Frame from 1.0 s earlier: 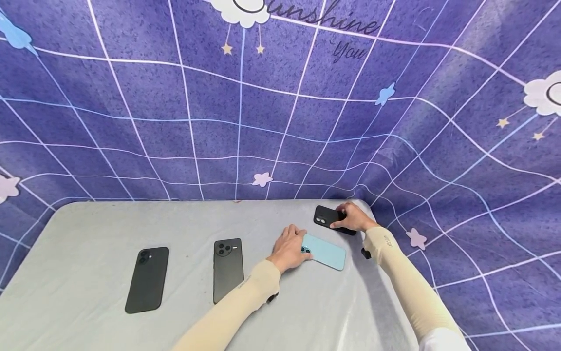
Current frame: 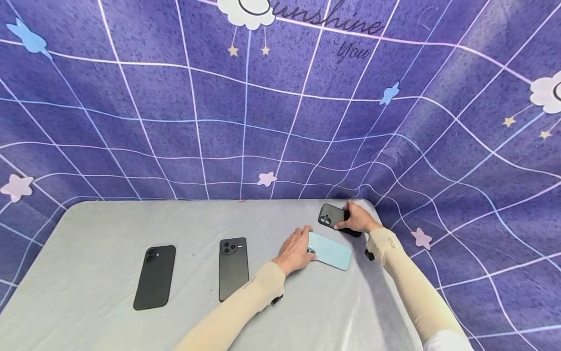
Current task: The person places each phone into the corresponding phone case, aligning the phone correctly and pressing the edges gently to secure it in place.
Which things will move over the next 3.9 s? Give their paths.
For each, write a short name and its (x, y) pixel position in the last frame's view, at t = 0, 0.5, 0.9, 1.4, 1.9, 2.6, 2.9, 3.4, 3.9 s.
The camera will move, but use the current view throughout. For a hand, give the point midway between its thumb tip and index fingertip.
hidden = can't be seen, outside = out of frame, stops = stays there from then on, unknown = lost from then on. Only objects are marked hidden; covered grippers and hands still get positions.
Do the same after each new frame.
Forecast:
light blue phone: (329, 251) (324, 252) (321, 257) (314, 258) (304, 268) (288, 276) (282, 276) (277, 276) (276, 279)
black phone case: (339, 219) (340, 220) (341, 220) (342, 223) (339, 231) (327, 254) (318, 261) (301, 271) (292, 275)
left hand: (309, 242) (307, 243) (305, 243) (297, 247) (289, 252) (274, 256) (269, 255) stops
right hand: (334, 220) (333, 219) (334, 219) (341, 216) (341, 225) (328, 250) (319, 257) (302, 268) (293, 271)

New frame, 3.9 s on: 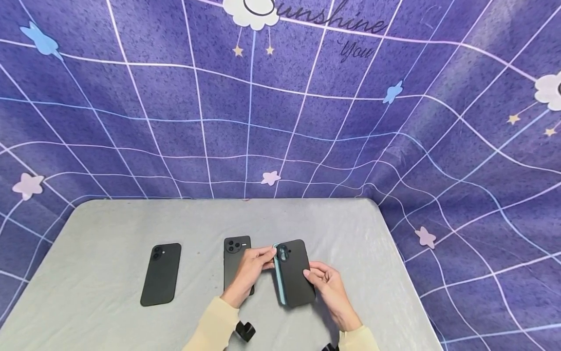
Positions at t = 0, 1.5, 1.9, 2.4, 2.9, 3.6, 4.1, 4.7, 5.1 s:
light blue phone: (280, 277) (282, 277) (293, 278) (293, 279) (295, 279) (296, 278) (296, 273) (301, 263) (302, 262)
black phone case: (295, 273) (295, 277) (294, 278) (294, 279) (295, 279) (296, 278) (296, 273) (301, 263) (302, 262)
right hand: (297, 269) (294, 270) (293, 271) (292, 270) (293, 270) (294, 269) (298, 267) (307, 266) (310, 263)

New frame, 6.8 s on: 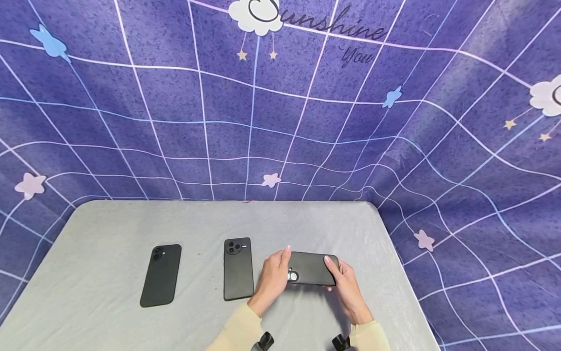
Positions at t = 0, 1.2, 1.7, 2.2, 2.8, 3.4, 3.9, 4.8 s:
left hand: (280, 257) (280, 256) (281, 258) (279, 258) (281, 257) (294, 261) (294, 266) (294, 267)

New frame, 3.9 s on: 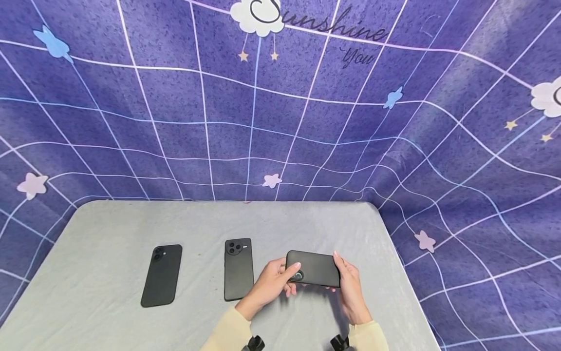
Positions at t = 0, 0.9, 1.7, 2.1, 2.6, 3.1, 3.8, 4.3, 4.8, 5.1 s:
light blue phone: (313, 268) (314, 267) (314, 269) (314, 270) (315, 268) (314, 265) (314, 264) (313, 264) (309, 262) (306, 258)
black phone case: (313, 268) (314, 267) (314, 269) (314, 270) (315, 268) (314, 265) (314, 264) (313, 264) (309, 262) (306, 258)
left hand: (295, 267) (295, 267) (295, 271) (297, 271) (297, 268) (297, 266) (296, 264) (295, 261) (286, 254) (284, 252)

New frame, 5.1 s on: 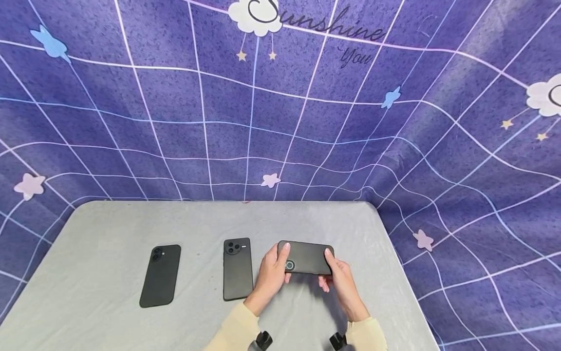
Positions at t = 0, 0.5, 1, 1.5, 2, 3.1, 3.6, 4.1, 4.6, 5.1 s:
right hand: (318, 260) (318, 260) (316, 264) (318, 264) (319, 267) (315, 274) (317, 267) (320, 267) (321, 269) (322, 271)

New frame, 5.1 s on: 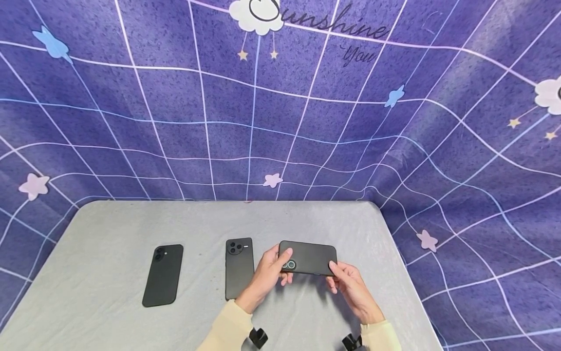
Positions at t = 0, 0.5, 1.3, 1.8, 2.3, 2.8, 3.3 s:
light blue phone: (308, 258) (309, 260) (309, 267) (310, 266) (315, 261) (318, 256) (320, 254)
black phone case: (308, 258) (309, 260) (309, 267) (310, 266) (315, 261) (318, 256) (320, 254)
left hand: (287, 253) (288, 256) (288, 260) (291, 257) (279, 267) (250, 275) (216, 271)

